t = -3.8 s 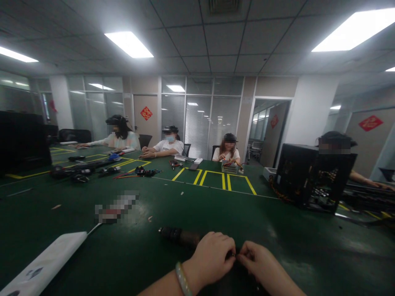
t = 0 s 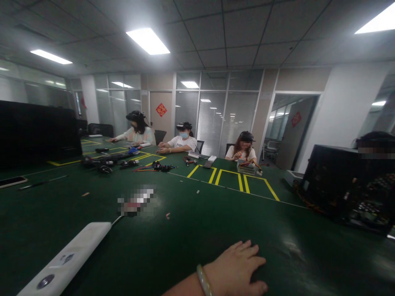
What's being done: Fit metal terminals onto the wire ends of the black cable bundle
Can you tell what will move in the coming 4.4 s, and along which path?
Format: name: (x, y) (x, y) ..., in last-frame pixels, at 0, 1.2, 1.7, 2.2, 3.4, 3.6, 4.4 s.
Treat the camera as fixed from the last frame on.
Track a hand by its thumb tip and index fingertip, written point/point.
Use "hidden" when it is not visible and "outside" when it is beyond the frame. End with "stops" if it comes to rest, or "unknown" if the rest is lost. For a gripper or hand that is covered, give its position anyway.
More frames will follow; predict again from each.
black sleeved cable bundle: hidden hidden (248, 243) (219, 244) (221, 241) stops
left hand: (270, 295)/(270, 262) outside/(270, 256) (259, 249)/(256, 225) (266, 279)/(267, 247) (259, 269)/(259, 260) (262, 269)/(258, 259) (261, 269)/(262, 264)

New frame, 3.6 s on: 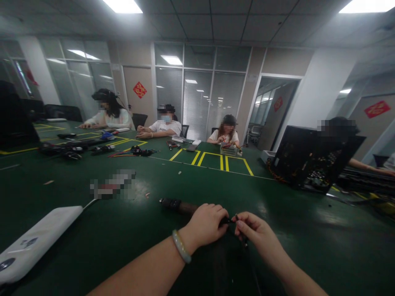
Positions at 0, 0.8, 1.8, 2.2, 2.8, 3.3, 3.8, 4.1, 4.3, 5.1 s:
left hand: (228, 226)/(226, 220) (228, 226)/(229, 223) (229, 227)/(229, 226) (230, 229)/(228, 228) (230, 226)/(227, 222) (229, 227)/(228, 223) (229, 227)/(228, 224) (228, 226)/(229, 225) (228, 226)/(231, 227) (230, 229)/(229, 223)
right hand: (235, 221)/(233, 225) (241, 225)/(239, 228) (234, 229)/(232, 231) (234, 229)/(233, 234) (236, 224)/(236, 231) (235, 227)/(234, 231) stops

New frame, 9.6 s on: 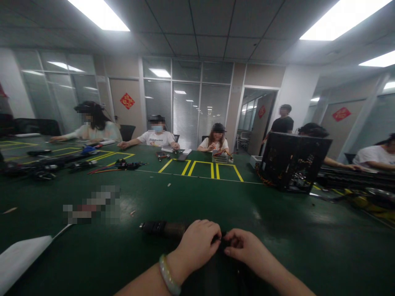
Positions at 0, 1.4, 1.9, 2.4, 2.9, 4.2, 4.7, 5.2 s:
right hand: (227, 251)/(224, 243) (227, 240)/(224, 243) stops

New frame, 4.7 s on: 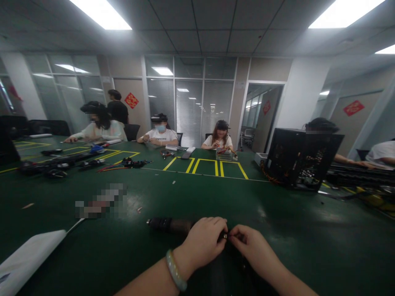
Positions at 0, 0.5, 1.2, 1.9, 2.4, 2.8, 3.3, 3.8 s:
right hand: (232, 237)/(230, 241) (232, 236)/(229, 240) (232, 237)/(229, 240) (231, 240)/(229, 241) (236, 248)/(237, 249) (232, 238)/(230, 240) stops

